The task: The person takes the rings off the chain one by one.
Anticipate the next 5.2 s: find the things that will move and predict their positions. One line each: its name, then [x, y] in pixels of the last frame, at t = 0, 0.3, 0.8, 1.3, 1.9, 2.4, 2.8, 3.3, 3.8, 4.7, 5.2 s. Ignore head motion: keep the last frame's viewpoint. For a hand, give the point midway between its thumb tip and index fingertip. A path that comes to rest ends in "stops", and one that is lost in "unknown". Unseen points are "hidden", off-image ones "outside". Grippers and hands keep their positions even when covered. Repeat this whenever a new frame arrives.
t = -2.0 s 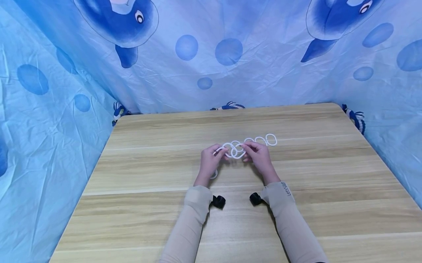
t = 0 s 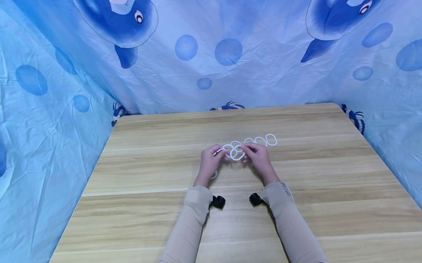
white plastic ring: [237, 153] [238, 153] [238, 152] [239, 151] [245, 147] [256, 145] [266, 144] [273, 144] [275, 147] [276, 152] [275, 153]
right hand: [237, 147] [237, 147] [238, 146] [239, 145] [247, 142] [258, 140] [269, 139] [276, 139] [278, 142] [277, 145] [277, 148]

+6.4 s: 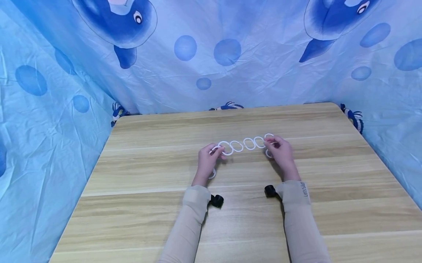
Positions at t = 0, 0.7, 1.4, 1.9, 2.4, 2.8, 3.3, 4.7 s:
white plastic ring: [226, 148] [226, 148] [227, 148] [233, 148] [237, 147] [239, 146] stops
left hand: [221, 149] [222, 149] [223, 150] [229, 156] [230, 157] [228, 155] [224, 152] [220, 147]
right hand: [262, 142] [240, 148] [230, 154] [236, 147] [239, 144] [241, 143] [243, 143] [239, 142]

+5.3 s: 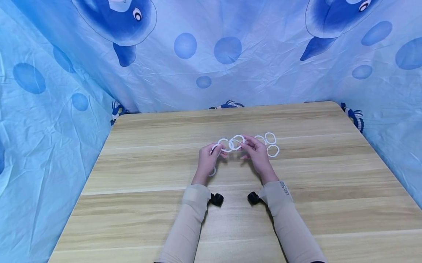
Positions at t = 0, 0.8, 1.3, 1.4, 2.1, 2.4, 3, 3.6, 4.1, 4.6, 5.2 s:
white plastic ring: [237, 142] [235, 145] [235, 146] [235, 147] [239, 144] [242, 144] [243, 149] [242, 155] [243, 157] stops
right hand: [238, 141] [235, 142] [234, 143] [234, 143] [238, 141] [241, 141] [243, 147] [241, 151] stops

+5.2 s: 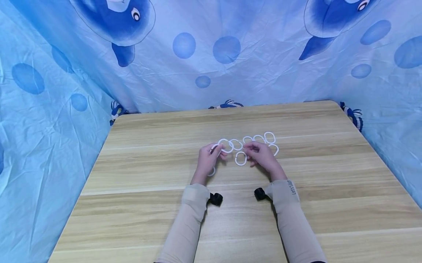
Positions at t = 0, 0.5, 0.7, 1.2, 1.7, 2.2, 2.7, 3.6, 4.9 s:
left hand: [221, 147] [221, 148] [222, 148] [224, 149] [228, 155] [228, 155] [227, 153] [225, 152] [223, 149]
right hand: [240, 150] [234, 150] [232, 151] [232, 152] [236, 147] [239, 145] [241, 143] [242, 141] [239, 144]

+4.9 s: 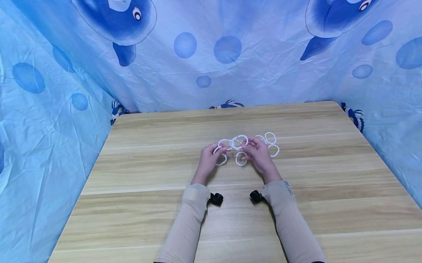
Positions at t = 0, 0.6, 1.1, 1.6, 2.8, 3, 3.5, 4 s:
left hand: [224, 149] [224, 148] [221, 146] [219, 144] stops

